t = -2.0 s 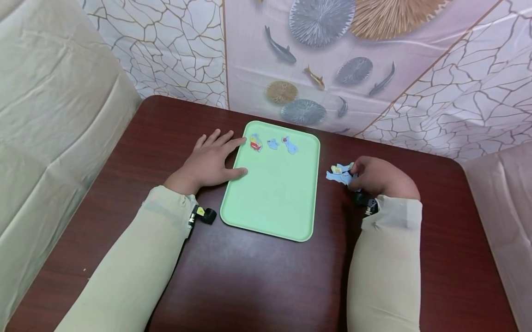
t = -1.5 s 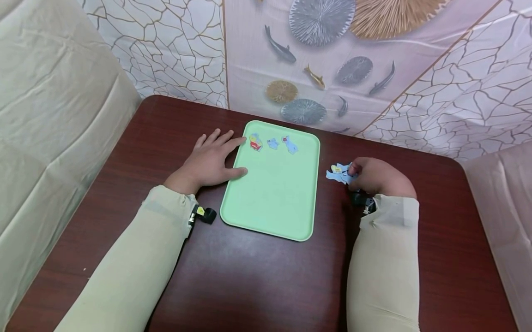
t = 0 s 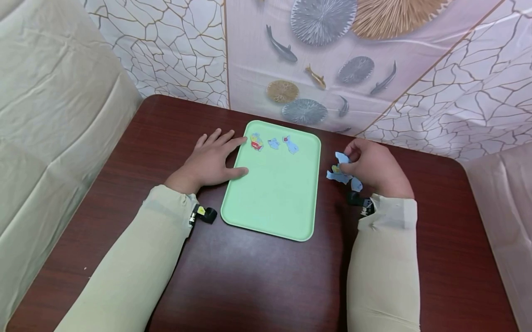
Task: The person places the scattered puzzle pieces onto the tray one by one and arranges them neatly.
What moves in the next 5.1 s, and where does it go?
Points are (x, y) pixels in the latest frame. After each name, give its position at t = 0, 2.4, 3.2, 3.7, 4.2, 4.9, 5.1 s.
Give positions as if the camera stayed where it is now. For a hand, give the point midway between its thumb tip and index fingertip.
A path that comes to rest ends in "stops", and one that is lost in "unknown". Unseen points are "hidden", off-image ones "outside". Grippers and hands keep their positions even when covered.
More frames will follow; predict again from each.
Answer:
light blue oblong puzzle piece: (343, 159) (307, 148) (305, 151) stops
right hand: (347, 163) (312, 152) (311, 153) (312, 154) (319, 152) (341, 156) (345, 157)

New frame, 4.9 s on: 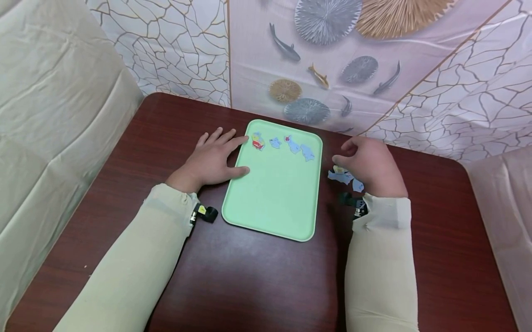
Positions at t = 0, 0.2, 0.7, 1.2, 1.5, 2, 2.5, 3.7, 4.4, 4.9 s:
curved blue and white puzzle piece: hidden hidden (344, 169) (344, 169) (343, 168) (341, 166) (341, 165) (343, 164) (347, 159) (336, 154)
right hand: (343, 156) (347, 157) (356, 163) (350, 168) (349, 169) (349, 169) (348, 171) (349, 169) (353, 163) (341, 159)

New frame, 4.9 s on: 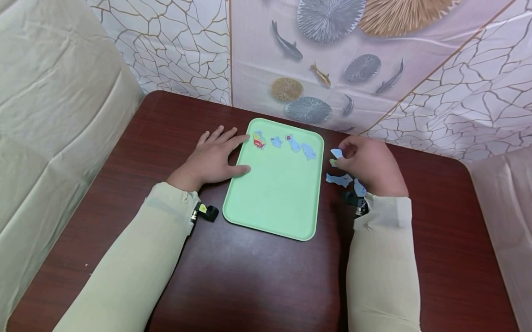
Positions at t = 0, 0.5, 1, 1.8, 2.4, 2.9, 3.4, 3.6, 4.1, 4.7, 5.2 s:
curved blue and white puzzle piece: (338, 153) (324, 149) (312, 148) (277, 155) (265, 156) (255, 156) (253, 157) (252, 157) (252, 158) stops
right hand: (343, 158) (331, 153) (313, 151) (284, 156) (275, 158) (264, 157) (260, 158) (260, 158) (260, 159) (276, 159) (312, 154)

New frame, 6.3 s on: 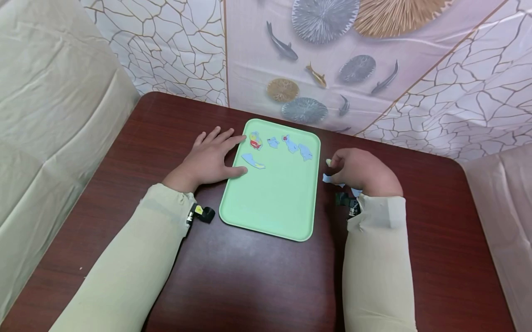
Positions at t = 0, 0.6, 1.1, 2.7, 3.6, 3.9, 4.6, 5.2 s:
long blue puzzle piece: (331, 180) (330, 179) (329, 178) (316, 161) (294, 149) (286, 147) (276, 154) (274, 157)
right hand: (336, 177) (337, 181) (338, 181) (323, 165) (297, 150) (291, 150) (280, 157) (278, 161)

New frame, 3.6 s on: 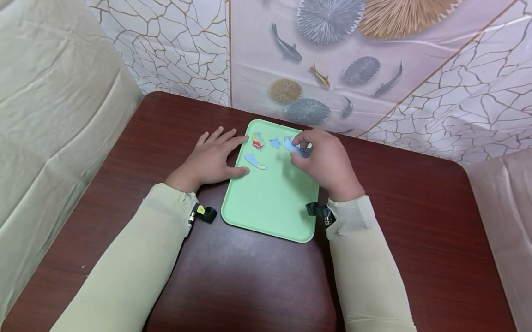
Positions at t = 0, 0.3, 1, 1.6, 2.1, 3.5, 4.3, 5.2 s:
long blue puzzle piece: (297, 149) (289, 147) (279, 155) (276, 158) (275, 159) stops
right hand: (300, 151) (294, 151) (283, 158) (280, 162) (279, 163) (279, 164) (301, 155) (338, 153)

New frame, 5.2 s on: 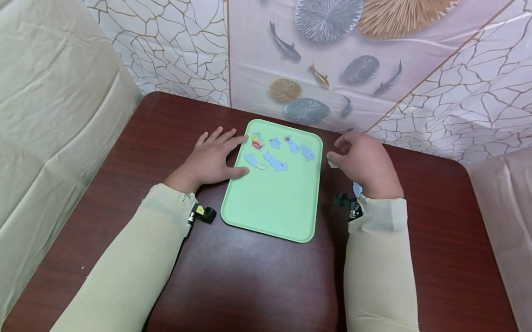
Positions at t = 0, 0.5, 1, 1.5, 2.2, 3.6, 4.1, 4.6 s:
short pointed blue puzzle piece: (357, 189) (357, 189) (357, 189) (357, 184) (357, 176) (310, 153) (298, 157) (295, 161)
right hand: (338, 153) (354, 169) (362, 184) (361, 186) (360, 178) (313, 153) (300, 158) (297, 163)

